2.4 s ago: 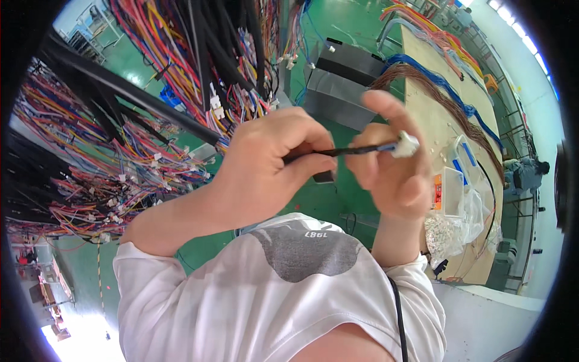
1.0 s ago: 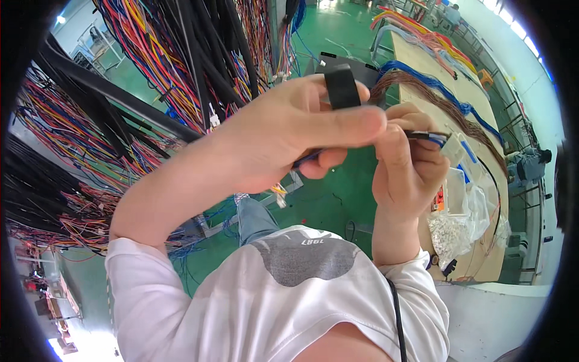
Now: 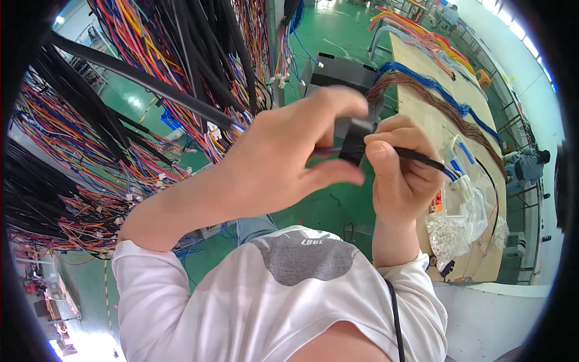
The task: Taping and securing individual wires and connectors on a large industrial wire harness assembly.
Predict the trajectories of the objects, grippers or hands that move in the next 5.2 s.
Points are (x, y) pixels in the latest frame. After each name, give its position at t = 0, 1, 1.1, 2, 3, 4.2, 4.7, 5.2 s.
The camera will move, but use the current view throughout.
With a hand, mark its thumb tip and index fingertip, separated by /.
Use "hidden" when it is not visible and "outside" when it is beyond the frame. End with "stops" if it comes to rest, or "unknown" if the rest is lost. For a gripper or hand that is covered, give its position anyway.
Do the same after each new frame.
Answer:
black electrical tape roll: (356, 141) (295, 113) (283, 97) (255, 114) (328, 204) (362, 140) (308, 128) (289, 52)
black-sleeved wire harness with white connectors: (231, 125) (378, 147) (380, 154) (342, 128) (180, 103) (283, 95) (215, 134) (134, 103)
left hand: (346, 159)/(363, 123) (312, 165)/(304, 74) (303, 141)/(285, 68) (312, 197)/(286, 73) (304, 266)/(344, 160) (244, 118)/(232, 92) (191, 149)/(193, 89) (324, 93)/(314, 62)
right hand: (365, 144)/(372, 142) (341, 144)/(346, 154) (347, 136)/(347, 152) (390, 111)/(382, 114) (435, 105)/(423, 120) (414, 110)/(398, 95) (351, 94)/(337, 89) (317, 104)/(330, 94)

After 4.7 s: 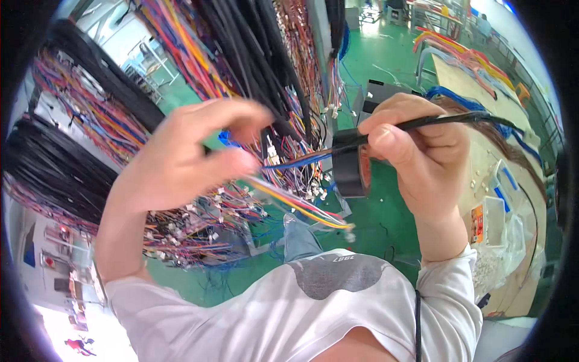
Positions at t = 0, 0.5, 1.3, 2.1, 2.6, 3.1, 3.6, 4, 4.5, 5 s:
black electrical tape roll: (350, 164) (336, 101) (326, 117) (319, 113) (312, 186) (292, 107) (311, 156) (311, 139) (334, 166) (353, 188)
black-sleeved wire harness with white connectors: (280, 165) (212, 132) (231, 137) (237, 129) (233, 119) (217, 111) (218, 112) (306, 114) (261, 154) (278, 146)
left hand: (261, 174)/(261, 126) (360, 139)/(357, 105) (337, 158)/(334, 98) (332, 146)/(325, 84) (317, 220)/(313, 161) (323, 147)/(308, 74) (312, 133)/(315, 124) (300, 124)/(297, 121) (289, 120)/(286, 117) (291, 113)/(297, 99)
right hand: (381, 138)/(373, 132) (358, 143)/(369, 135) (357, 134)/(359, 137) (369, 127)/(369, 133) (401, 114)/(392, 121) (392, 115)/(385, 125) (399, 87)/(378, 91) (298, 139)/(303, 125) (370, 167)/(364, 173) (355, 200)/(335, 208)

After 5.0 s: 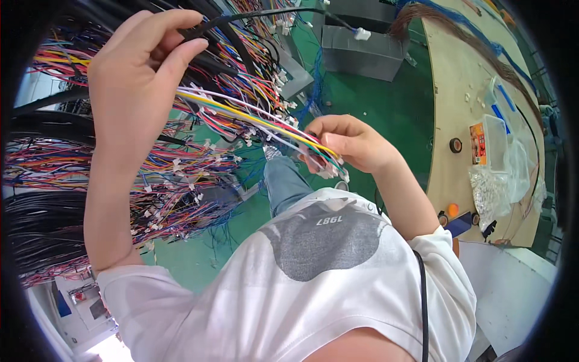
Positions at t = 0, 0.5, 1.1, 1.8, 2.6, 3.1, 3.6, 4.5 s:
black electrical tape roll: (321, 122) (347, 141) (374, 117) (329, 85) (289, 118) (290, 149) (291, 175) (293, 121)
black-sleeved wire harness with white connectors: (194, 96) (171, 116) (175, 133) (175, 145) (161, 151) (161, 159) (162, 155) (175, 151)
left hand: (196, 46)/(198, 24) (305, 126)/(325, 104) (312, 132)/(321, 122) (306, 128)/(308, 93) (269, 115)/(279, 95) (283, 137)/(288, 122) (269, 121)/(271, 117) (314, 159)/(294, 95)
right hand: (328, 136)/(306, 148) (340, 169)/(335, 145) (360, 127)/(360, 112) (332, 99)/(318, 95) (305, 125)/(340, 38) (298, 134)/(301, 72) (311, 139)/(298, 120) (308, 136)/(295, 113)

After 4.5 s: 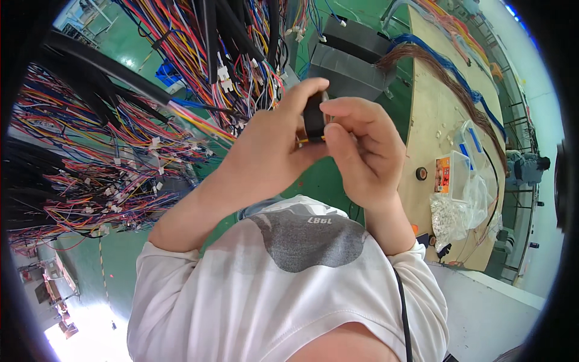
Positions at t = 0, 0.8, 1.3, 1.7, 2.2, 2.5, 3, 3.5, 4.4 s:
black electrical tape roll: (315, 116) (327, 93) (337, 75) (357, 151) (338, 56) (360, 159) (309, 61) (328, 77) (331, 98)
black-sleeved wire harness with white connectors: (185, 112) (202, 94) (205, 100) (208, 77) (213, 78) (216, 86) (204, 83) (215, 75) (217, 61)
left hand: (326, 155)/(321, 93) (317, 137)/(316, 124) (348, 112)/(338, 70) (359, 161)/(347, 75) (373, 116)/(356, 48) (345, 208)/(374, 110) (371, 127)/(338, 50) (347, 124)/(329, 36) (333, 71)/(325, 74)
right hand: (337, 131)/(333, 107) (332, 123)/(330, 106) (348, 113)/(345, 96) (399, 100)/(394, 68) (417, 96)/(421, 73) (433, 94)/(430, 70) (448, 99)/(450, 73) (426, 104)/(427, 81) (380, 97)/(371, 65)

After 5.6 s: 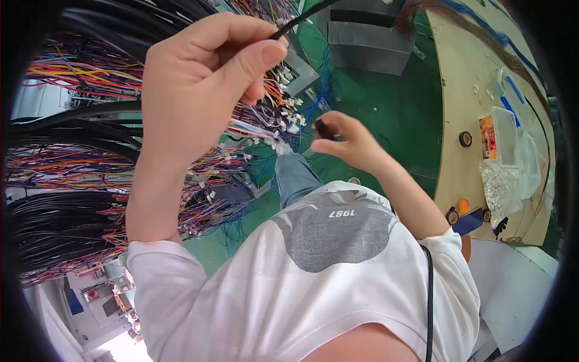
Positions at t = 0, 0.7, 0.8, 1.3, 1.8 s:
black electrical tape roll: (325, 130) (292, 107) (293, 104) (308, 114) (383, 83)
black-sleeved wire harness with white connectors: (136, 107) (156, 94) (154, 98) (160, 95) (180, 129)
left hand: (275, 49)/(278, 35) (274, 6)/(274, 17) (262, 10)/(271, 18) (276, 16)/(281, 12) (331, 107)/(339, 103)
right hand: (316, 145)/(318, 128) (282, 120)/(288, 100) (283, 117)/(290, 96) (296, 122)/(300, 110) (371, 111)/(386, 67)

